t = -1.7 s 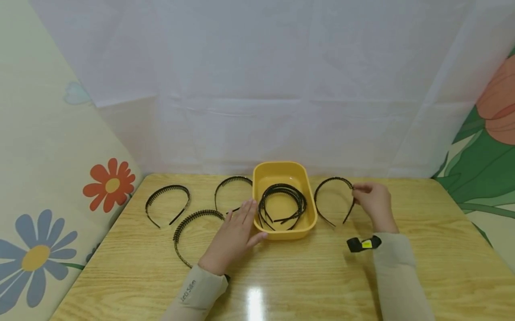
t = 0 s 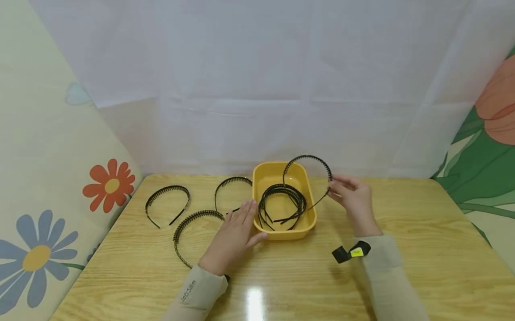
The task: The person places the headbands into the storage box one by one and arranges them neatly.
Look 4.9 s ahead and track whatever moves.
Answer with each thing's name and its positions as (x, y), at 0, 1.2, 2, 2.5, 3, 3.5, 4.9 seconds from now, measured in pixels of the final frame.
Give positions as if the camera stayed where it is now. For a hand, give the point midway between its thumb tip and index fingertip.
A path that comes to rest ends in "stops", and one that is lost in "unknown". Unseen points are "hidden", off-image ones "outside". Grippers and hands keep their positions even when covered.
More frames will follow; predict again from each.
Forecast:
black toothed headband: (307, 183) (283, 197) (283, 205) (282, 206) hidden hidden hidden
right hand: (313, 178) (289, 193) (286, 196) (286, 194) (291, 188) (290, 190) unknown

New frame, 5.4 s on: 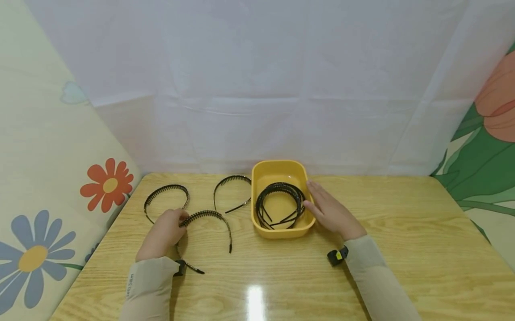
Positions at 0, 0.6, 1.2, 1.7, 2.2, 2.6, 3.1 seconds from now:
black wavy metal headband: (204, 239) (206, 240) (212, 237) (217, 224) (230, 210) (239, 201) hidden
left hand: (172, 220) (173, 216) (180, 213) (181, 201) (190, 193) (195, 191) unknown

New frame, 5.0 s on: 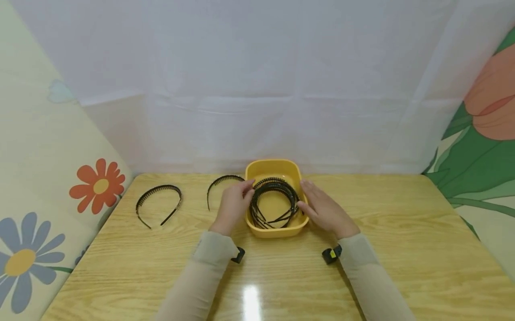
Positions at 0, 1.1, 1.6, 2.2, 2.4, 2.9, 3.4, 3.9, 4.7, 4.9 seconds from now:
black toothed headband: (159, 205) (159, 205) (159, 205) (159, 205) (159, 205) (162, 206) (161, 202) (167, 195) (179, 193) (184, 190)
left hand: (238, 184) (197, 182) (168, 192) (161, 203) (162, 206) (164, 210) (163, 203) (155, 193) (156, 182) (160, 180)

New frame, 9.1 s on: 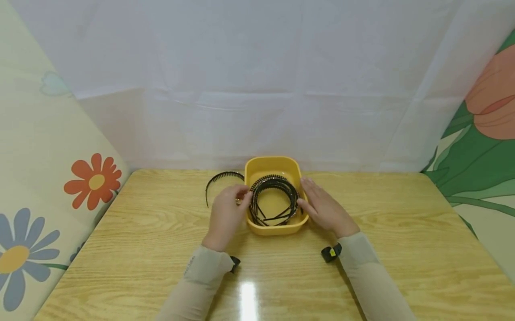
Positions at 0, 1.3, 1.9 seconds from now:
left hand: (234, 190) (191, 188) unknown

